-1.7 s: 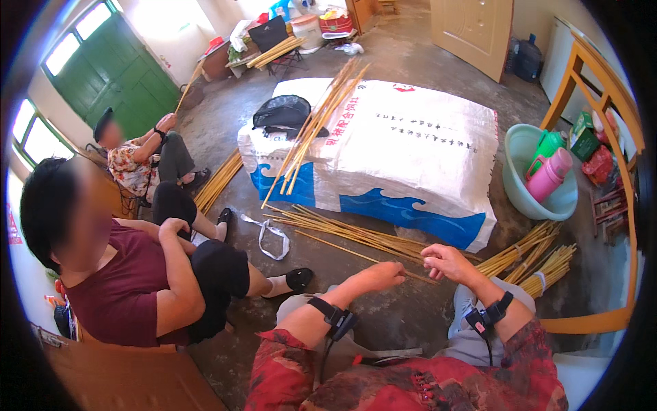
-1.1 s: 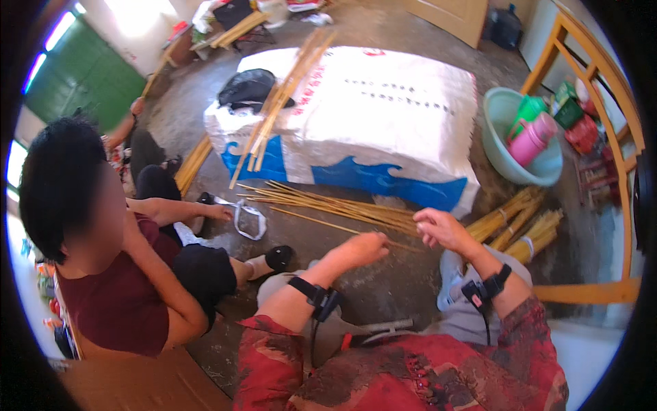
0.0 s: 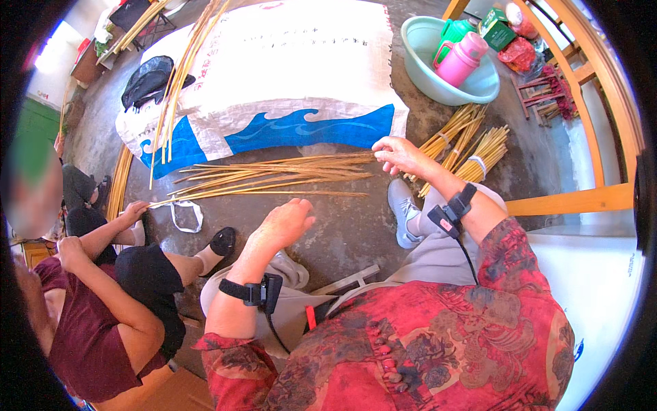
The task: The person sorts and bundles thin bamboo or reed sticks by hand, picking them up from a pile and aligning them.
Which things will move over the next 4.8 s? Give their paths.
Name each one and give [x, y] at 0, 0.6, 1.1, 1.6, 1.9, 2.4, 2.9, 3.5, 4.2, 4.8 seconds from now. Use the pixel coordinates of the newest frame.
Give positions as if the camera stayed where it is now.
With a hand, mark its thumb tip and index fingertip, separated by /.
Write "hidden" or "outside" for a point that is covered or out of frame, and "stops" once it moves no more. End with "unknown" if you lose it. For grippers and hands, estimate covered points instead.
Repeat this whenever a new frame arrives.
long reed stalk with feathery plume: hidden hidden hidden hidden hidden [294, 180] [272, 166] [361, 163] [436, 122] outside
left hand: [311, 221]/[306, 211] [314, 226]/[309, 215] [317, 236]/[310, 227] [326, 247]/[322, 237] [329, 246]/[324, 236] [332, 242]/[328, 233] [327, 223]/[321, 215] [330, 215]/[325, 209] [332, 213]/[327, 205] [337, 197]/[334, 190]
right hand: [376, 157]/[373, 152] [354, 197]/[353, 195] [359, 199]/[358, 200] [354, 172]/[352, 171] [353, 148]/[355, 143] [355, 170]/[354, 169] [344, 168]/[343, 165] [482, 171]/[477, 160] [556, 199]/[555, 192] [518, 41]/[497, 32]

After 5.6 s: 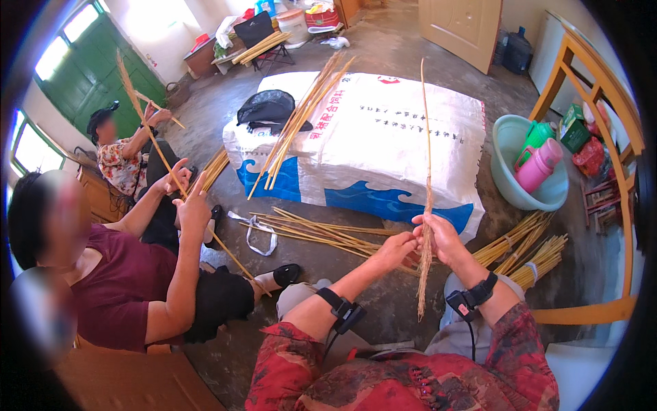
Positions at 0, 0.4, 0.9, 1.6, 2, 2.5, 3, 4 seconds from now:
long reed stalk with feathery plume: [428, 175] [416, 189] [414, 205] [449, 202] [450, 192] [441, 197] [449, 197] [454, 189]
left hand: [417, 239]/[421, 242] [403, 236]/[410, 237] [408, 238]/[415, 244] [417, 241]/[428, 249] [416, 242]/[423, 243] [418, 239]/[418, 242] [418, 241]/[418, 239] [423, 245]/[425, 243]
right hand: [428, 212]/[416, 220] [412, 228]/[404, 243] [407, 249]/[401, 265] [441, 201]/[423, 206] [443, 193]/[427, 202] [431, 199]/[422, 207] [437, 197]/[429, 207] [445, 193]/[436, 200]

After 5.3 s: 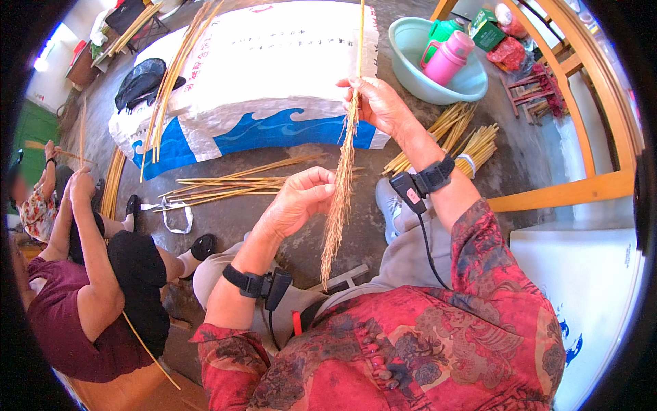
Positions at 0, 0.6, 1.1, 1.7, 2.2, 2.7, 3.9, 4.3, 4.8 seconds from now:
long reed stalk with feathery plume: [357, 90] [362, 84] [367, 79] [361, 64] [383, 34] [308, 70] [243, 103] [277, 100] [289, 97]
left hand: [333, 186]/[335, 182] [321, 181]/[334, 185] [329, 197]/[340, 203] [341, 207]/[330, 204] [336, 206]/[332, 189] [293, 148]/[296, 135] [254, 111]/[269, 112] [278, 112]/[298, 106] [300, 125]/[307, 119]
right hand: [353, 78]/[339, 86] [360, 71]/[342, 76] [364, 69]/[348, 72] [361, 71]/[346, 73] [370, 65]/[358, 67] [320, 127]/[311, 139] [309, 199]/[304, 194] [315, 185]/[305, 201] [314, 180]/[304, 172]

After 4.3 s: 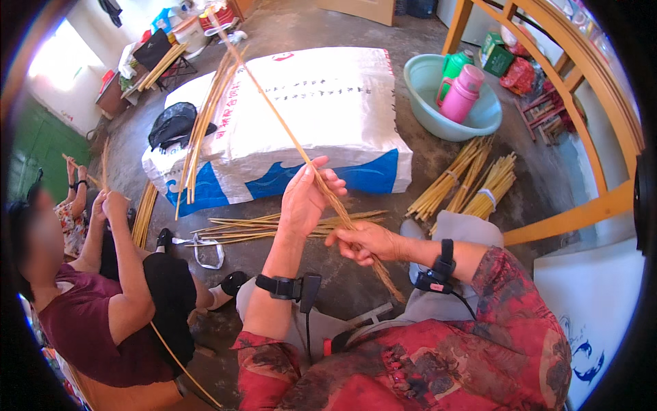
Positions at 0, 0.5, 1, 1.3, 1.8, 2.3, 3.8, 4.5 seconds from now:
long reed stalk with feathery plume: [303, 154] [314, 152] [346, 156] [352, 158] [358, 149] [358, 113] [370, 129] [372, 135]
left hand: [305, 166]/[322, 159] [324, 178]/[331, 172] [351, 202]/[358, 200] [341, 207]/[356, 209] [355, 213]/[365, 214] [368, 225]/[368, 227] [347, 239]/[345, 244] [331, 236]/[331, 235]
right hand: [340, 232]/[331, 246] [338, 228]/[330, 219] [346, 160]/[340, 156] [350, 150]/[344, 149] [355, 149]/[348, 148] [360, 142]/[353, 137] [362, 133]/[360, 135] [363, 141]/[360, 139]

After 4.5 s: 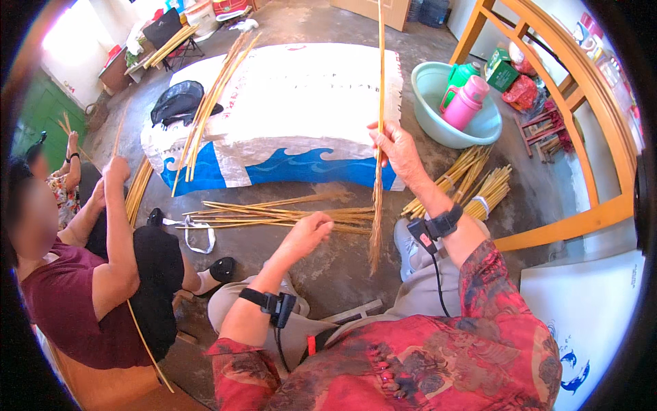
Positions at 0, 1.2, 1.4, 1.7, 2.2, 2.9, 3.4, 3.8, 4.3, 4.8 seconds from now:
long reed stalk with feathery plume: [381, 128] [320, 126] [347, 114] [376, 144] [453, 116] [392, 80] [370, 97] [355, 87] [355, 88] [349, 99]
left hand: [330, 226]/[329, 226] [313, 189]/[319, 188] [306, 182]/[308, 180] [290, 186]/[292, 180] [276, 183]/[266, 164] [287, 208]/[284, 201] [300, 222]/[296, 213] [306, 228]/[300, 219] [314, 232]/[307, 225] [314, 234]/[307, 227]
right hand: [372, 133]/[368, 131] [363, 153]/[355, 138] [387, 115]/[374, 99] [428, 121]/[422, 116] [464, 125]/[460, 123] [397, 94]/[395, 81] [382, 117]/[377, 110] [379, 121]/[374, 118] [374, 107]/[368, 102] [365, 111]/[359, 107]

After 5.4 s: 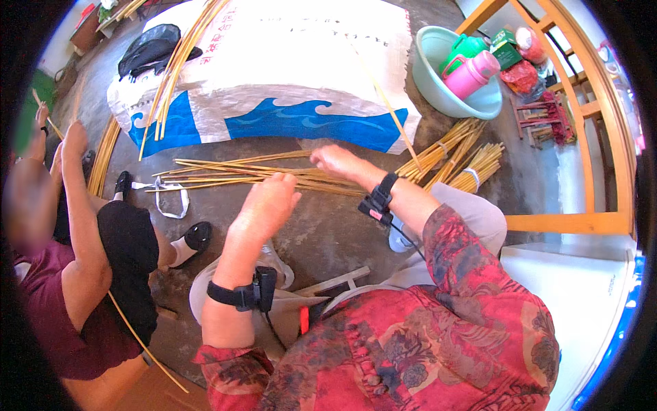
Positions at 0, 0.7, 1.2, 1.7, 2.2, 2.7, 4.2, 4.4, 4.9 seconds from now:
thin reed stalk with narrow plume: hidden hidden hidden [255, 174] [260, 168] [349, 188] [360, 39] [310, 106] [315, 104]
left hand: [297, 197]/[292, 185] [323, 236]/[318, 223] [315, 234]/[311, 223] [320, 232]/[316, 221] [326, 211]/[316, 203] [358, 187]/[353, 192] [367, 144]/[388, 138] [328, 132]/[344, 127] [323, 132]/[334, 135]
right hand: [321, 164]/[315, 161] [305, 160]/[307, 157] [297, 164]/[300, 163] [298, 176]/[299, 175] [309, 171]/[316, 170] [417, 179]/[416, 174] [413, 195]/[401, 192] [348, 195]/[338, 198] [336, 105]/[325, 111]

